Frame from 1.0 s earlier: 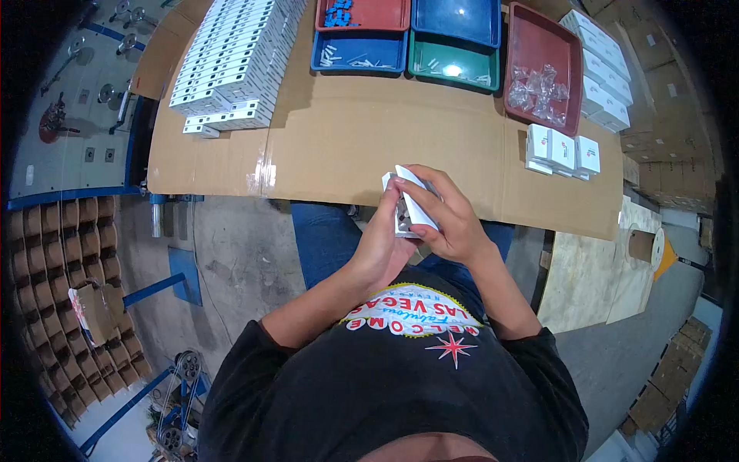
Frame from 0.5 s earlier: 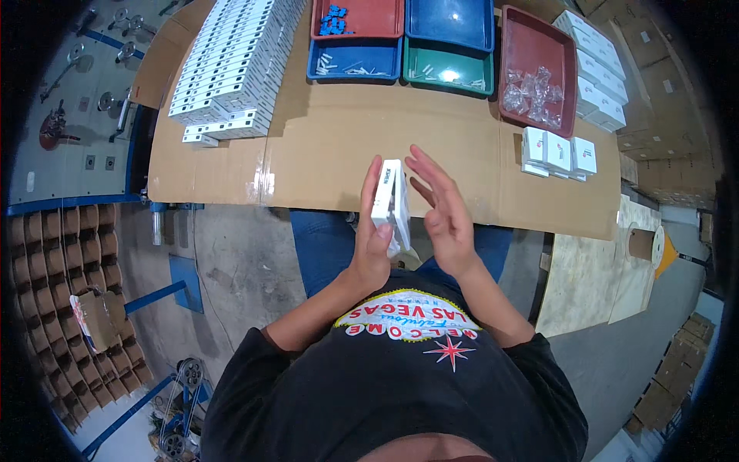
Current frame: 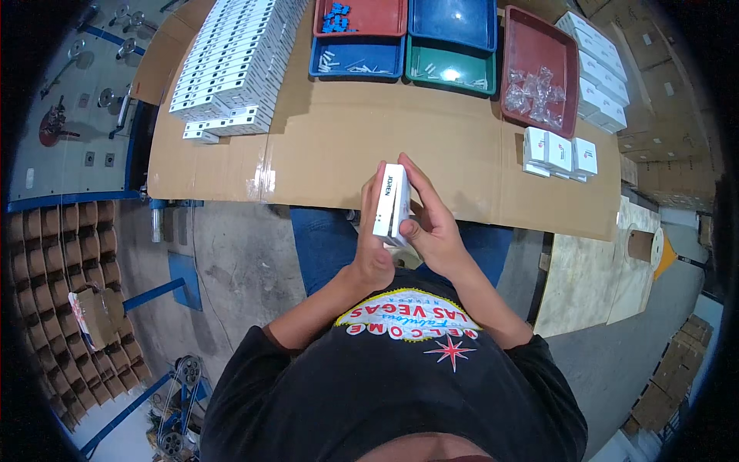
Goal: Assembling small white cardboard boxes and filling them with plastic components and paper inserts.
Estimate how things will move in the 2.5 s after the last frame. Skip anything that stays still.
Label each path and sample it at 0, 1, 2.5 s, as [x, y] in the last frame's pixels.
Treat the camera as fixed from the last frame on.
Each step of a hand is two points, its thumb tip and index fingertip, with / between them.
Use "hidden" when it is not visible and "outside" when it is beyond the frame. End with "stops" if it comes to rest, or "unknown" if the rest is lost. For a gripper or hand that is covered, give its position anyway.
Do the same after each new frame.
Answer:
left hand: [388, 237]/[379, 167] [381, 243]/[375, 177] [362, 190]/[379, 151]
right hand: [394, 228]/[406, 161] [394, 220]/[390, 176] [401, 243]/[410, 167]

